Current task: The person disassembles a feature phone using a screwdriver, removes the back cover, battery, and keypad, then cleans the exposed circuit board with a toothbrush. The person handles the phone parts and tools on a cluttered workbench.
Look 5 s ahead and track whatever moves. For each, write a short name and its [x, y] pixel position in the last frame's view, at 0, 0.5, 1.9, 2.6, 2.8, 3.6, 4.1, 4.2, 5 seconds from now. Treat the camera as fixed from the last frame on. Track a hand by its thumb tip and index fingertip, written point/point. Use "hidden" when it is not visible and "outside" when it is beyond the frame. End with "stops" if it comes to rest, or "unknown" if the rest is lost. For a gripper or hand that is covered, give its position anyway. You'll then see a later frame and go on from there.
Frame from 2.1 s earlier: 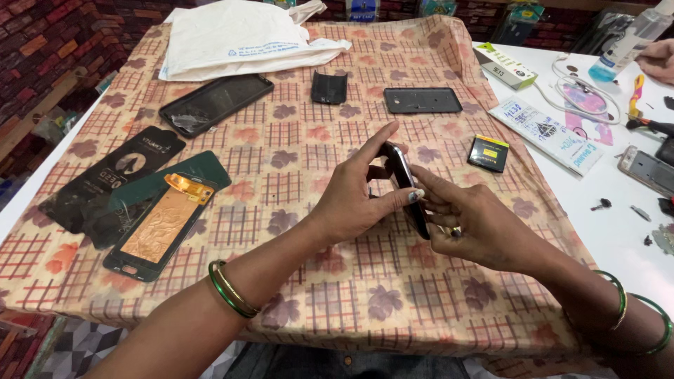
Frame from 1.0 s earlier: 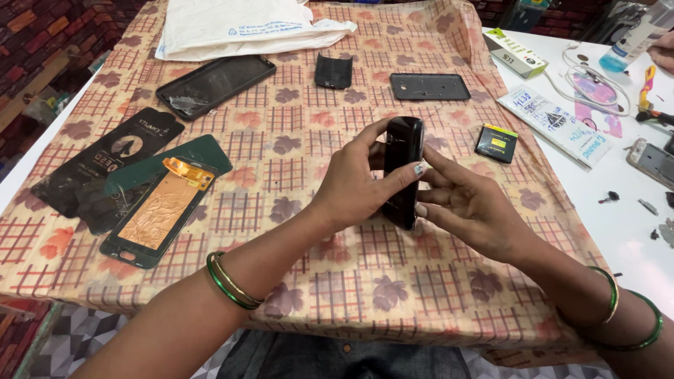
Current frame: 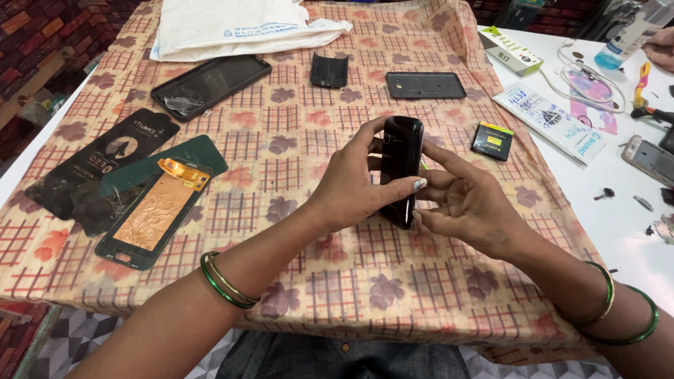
black feature phone: [401, 171] [394, 168] [387, 151] [387, 144] [389, 145] [391, 145] [391, 146] [389, 147] [405, 148]
left hand: [417, 186]/[392, 118] [410, 172]/[383, 116] [395, 143]/[383, 107] [411, 200]/[339, 85] [413, 195]/[349, 86] [405, 195]/[357, 91] [378, 137]/[356, 120] [378, 135]/[353, 122] [391, 144]/[381, 130]
right hand: [427, 214]/[418, 140] [418, 206]/[409, 149] [416, 201]/[422, 151] [423, 193]/[419, 161] [422, 194]/[417, 160] [423, 193]/[419, 161] [441, 169]/[429, 142] [436, 175]/[430, 142] [446, 171]/[444, 137]

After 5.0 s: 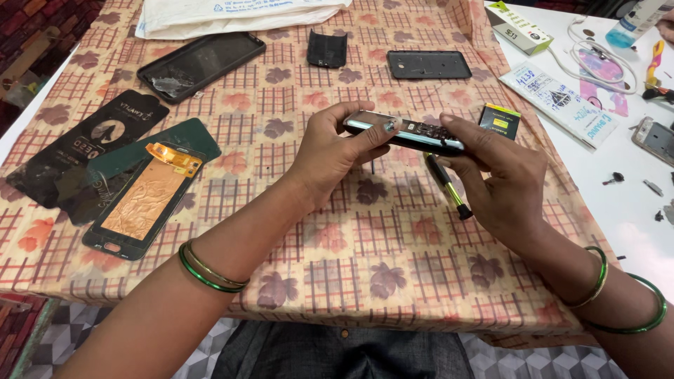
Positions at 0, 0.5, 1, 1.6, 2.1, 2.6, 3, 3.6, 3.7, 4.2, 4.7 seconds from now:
black feature phone: [404, 132] [412, 145] [411, 147] [365, 136] [375, 159] [385, 148] [386, 146] [400, 140] [400, 140] stops
glossy black phone back cover: hidden hidden hidden [368, 136] [377, 157] [385, 144] [387, 142] [403, 138] [403, 138] [399, 135] [399, 142]
left hand: [390, 127]/[379, 113] [402, 142]/[393, 163] [404, 145]/[395, 155] [344, 107]/[344, 121] [355, 132]/[360, 145] [393, 158]/[372, 135] [395, 152]/[370, 134] [412, 173]/[394, 118] [412, 176]/[394, 113] [413, 170]/[382, 128] [411, 172]/[382, 133]
right hand: [448, 156]/[447, 119] [458, 146]/[458, 115] [455, 148]/[454, 120] [443, 155]/[441, 128] [421, 184]/[411, 148] [422, 184]/[408, 150] [427, 173]/[409, 153] [427, 192]/[409, 135] [426, 193]/[409, 129] [428, 189]/[413, 132] [421, 169]/[404, 127]

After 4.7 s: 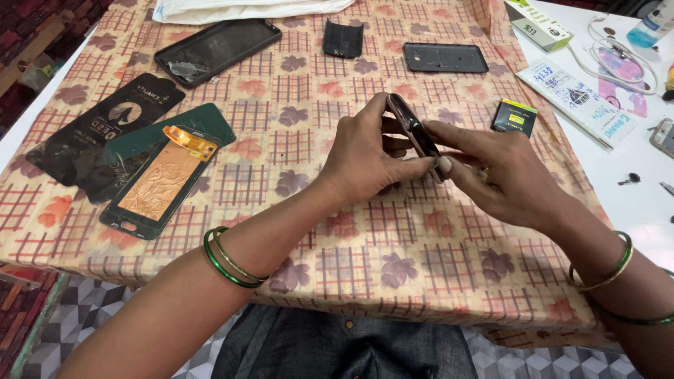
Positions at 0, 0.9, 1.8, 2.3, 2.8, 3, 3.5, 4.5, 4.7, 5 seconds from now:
black feature phone: [417, 135] [405, 125] [402, 125] [408, 128] [412, 135] [414, 135] [413, 128] [396, 131] [391, 139] [356, 110]
glossy black phone back cover: [421, 134] [409, 124] [407, 124] [412, 127] [418, 135] [420, 135] [421, 128] [416, 98] [430, 122] [421, 134]
red phone battery: hidden hidden hidden hidden hidden hidden hidden [409, 138] [396, 143] [359, 112]
left hand: [431, 164]/[403, 125] [421, 154]/[400, 112] [420, 155]/[398, 105] [405, 146]/[394, 100] [400, 149]/[397, 107] [401, 150]/[397, 110] [404, 141]/[401, 100] [397, 141]/[392, 100] [383, 125]/[375, 98] [337, 85]/[335, 83]
right hand: [442, 161]/[427, 119] [423, 152]/[405, 97] [422, 155]/[395, 99] [435, 153]/[417, 99] [430, 158]/[421, 101] [430, 157]/[421, 101] [432, 153]/[423, 96] [449, 109]/[439, 98] [459, 113]/[452, 106] [446, 122]/[446, 122]

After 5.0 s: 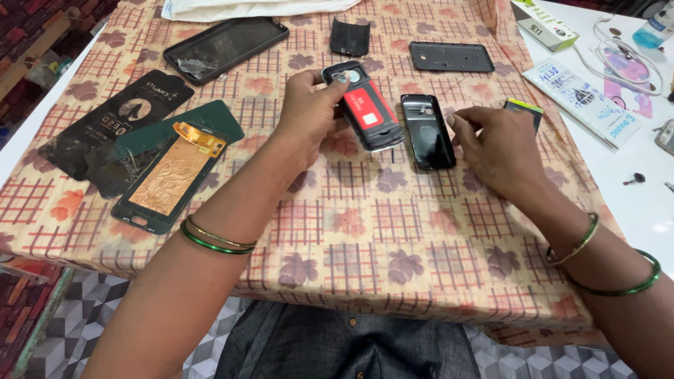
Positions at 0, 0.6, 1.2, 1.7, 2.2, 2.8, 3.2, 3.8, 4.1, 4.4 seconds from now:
black feature phone: [362, 105] [375, 162] [385, 176] [389, 165] [376, 156] [383, 165] [386, 168] [388, 166] [394, 166] [401, 168]
glossy black phone back cover: [428, 132] [428, 132] [428, 132] [428, 132] [429, 123] [440, 121] stops
red phone battery: [365, 107] [373, 165] [378, 175] [383, 160] [374, 158] [381, 164] [384, 168] [386, 165] [392, 166] [398, 169]
black and green screwdriver: hidden [477, 132] [479, 123] [468, 132] [466, 145] [488, 140] stops
left hand: [344, 79]/[341, 78] [388, 129]/[378, 121] [369, 216]/[385, 141] [348, 184]/[373, 131] [365, 203]/[359, 141] [362, 215]/[394, 117] [376, 224]/[389, 121] [377, 213]/[390, 115] [380, 229]/[389, 110] [389, 226]/[390, 111]
right hand: [453, 118]/[453, 119] [483, 146]/[501, 155] [493, 125]/[465, 112] [472, 131]/[462, 119] [471, 156]/[447, 131] [501, 145]/[472, 122] [512, 144]/[483, 125] [420, 198]/[413, 190] [422, 196]/[413, 182] [433, 199]/[412, 178]

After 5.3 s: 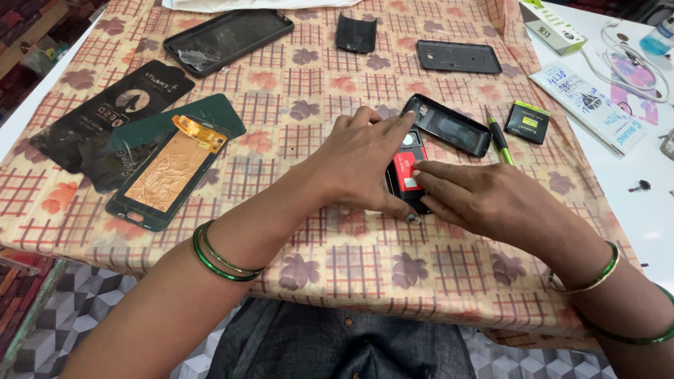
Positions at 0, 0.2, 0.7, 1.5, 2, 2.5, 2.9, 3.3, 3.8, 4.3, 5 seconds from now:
black feature phone: [409, 171] [408, 170] [398, 163] [393, 168] [388, 165] [386, 166] [384, 165] [383, 167] [386, 170] [387, 167] [375, 179]
red phone battery: [408, 169] [407, 170] [397, 164] [395, 168] [387, 164] [385, 165] [384, 164] [382, 163] [384, 166] [384, 162] [373, 173]
black and green screwdriver: [500, 142] [500, 142] [497, 145] [474, 169] [475, 171] [451, 165] [462, 193] [464, 194] [442, 166] [459, 193] [470, 184]
left hand: [401, 221]/[402, 115] [403, 221]/[403, 113] [396, 221]/[395, 114] [370, 186]/[381, 143] [361, 183]/[376, 142] [359, 180]/[376, 141] [358, 182]/[373, 140] [364, 187]/[381, 145] [366, 188]/[388, 149] [381, 184]/[396, 151] [376, 209]/[399, 157]
right hand: [433, 207]/[424, 181] [431, 203]/[421, 177] [494, 140]/[506, 142] [481, 173]/[483, 156] [487, 181]/[489, 167] [483, 166]/[466, 159] [476, 206]/[465, 184] [471, 205]/[464, 189] [486, 166]/[462, 150] [476, 208]/[470, 188] [480, 202]/[478, 180]

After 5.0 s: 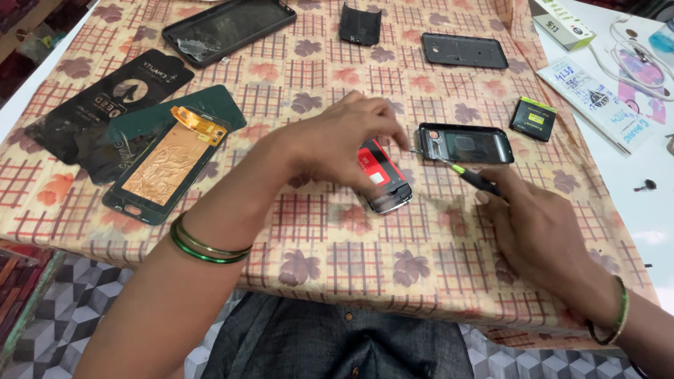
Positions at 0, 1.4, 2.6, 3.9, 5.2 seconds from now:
black feature phone: [378, 173] [381, 177] [385, 176] [412, 155] [403, 118]
red phone battery: [376, 167] [349, 83] [356, 106] [341, 98] [341, 98]
black and green screwdriver: [474, 179] [480, 172] hidden hidden [515, 244]
left hand: [378, 203]/[402, 151] [373, 55]/[377, 92] [389, 96]/[378, 63] [404, 159]/[434, 116] [407, 113]/[412, 81]
right hand: [484, 198]/[482, 175] [490, 177]/[501, 179] [397, 210]/[400, 149] [422, 149]/[432, 99] [436, 153]/[435, 150]

